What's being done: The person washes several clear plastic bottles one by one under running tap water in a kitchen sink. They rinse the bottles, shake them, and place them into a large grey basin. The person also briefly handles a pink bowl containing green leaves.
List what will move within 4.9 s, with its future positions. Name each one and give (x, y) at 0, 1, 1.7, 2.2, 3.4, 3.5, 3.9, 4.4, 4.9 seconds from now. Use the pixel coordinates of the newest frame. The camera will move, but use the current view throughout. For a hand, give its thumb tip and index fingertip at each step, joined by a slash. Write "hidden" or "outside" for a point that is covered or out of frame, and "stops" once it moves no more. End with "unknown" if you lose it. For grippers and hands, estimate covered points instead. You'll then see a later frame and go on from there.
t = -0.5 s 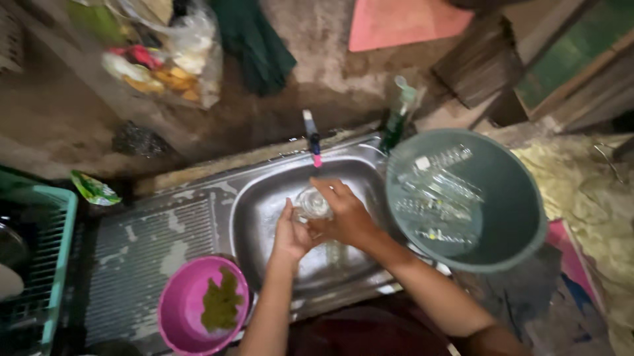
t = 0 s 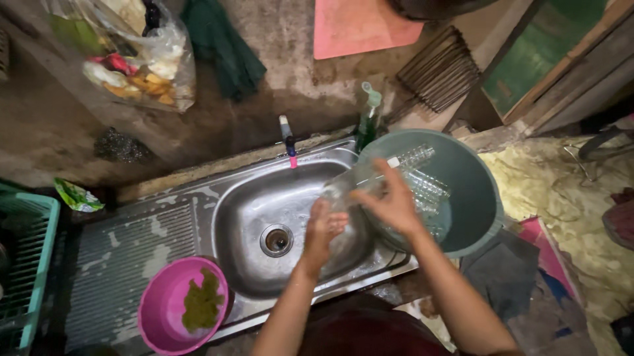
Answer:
clear plastic bottle: (351, 186) (419, 182) (424, 181) stops
clear plastic bottle: (313, 240) (313, 240) (313, 240) (313, 238) (290, 182) (297, 180) (301, 203) (303, 205) (299, 195)
dark tap handle: (290, 144) (290, 144) (290, 144) (290, 144) (300, 142) (303, 143) (313, 150) stops
left hand: (322, 207)/(328, 203) (373, 229)/(367, 210) (306, 222)/(304, 209) (283, 275)/(277, 266) (283, 177)/(297, 176) (290, 174)/(303, 176) (320, 198)/(321, 197) (323, 208)/(307, 195) (320, 207)/(303, 194)
right hand: (356, 195)/(376, 158) (426, 188)/(456, 176) (356, 193)/(355, 185) (298, 257)/(329, 228) (309, 145)/(311, 141) (311, 148)/(313, 146) (327, 166)/(325, 170) (305, 183)/(306, 176) (311, 159)/(316, 153)

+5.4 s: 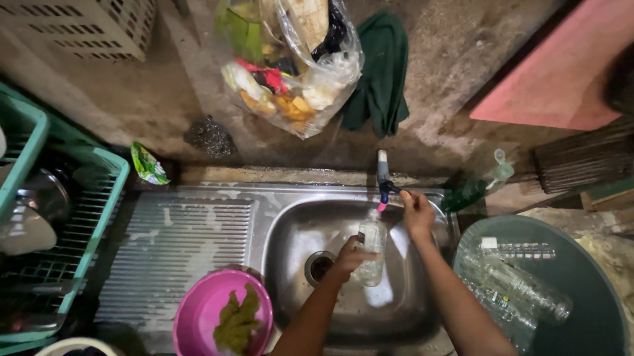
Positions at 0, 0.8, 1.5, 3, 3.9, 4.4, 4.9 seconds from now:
clear plastic bottle: (371, 249) (361, 226) (372, 254) (372, 243) (367, 255) (361, 273) (381, 284)
left hand: (376, 253)/(371, 240) (354, 212)/(364, 222) (380, 258)/(361, 230) (381, 250)/(365, 226) (350, 279)/(339, 246) (388, 320)/(362, 275) (418, 340)/(392, 291)
right hand: (404, 195)/(409, 195) (403, 201)/(406, 201) (370, 224)/(371, 217) (404, 202)/(402, 203) (411, 216)/(409, 208) (371, 252)/(360, 249) (370, 271)/(363, 268)

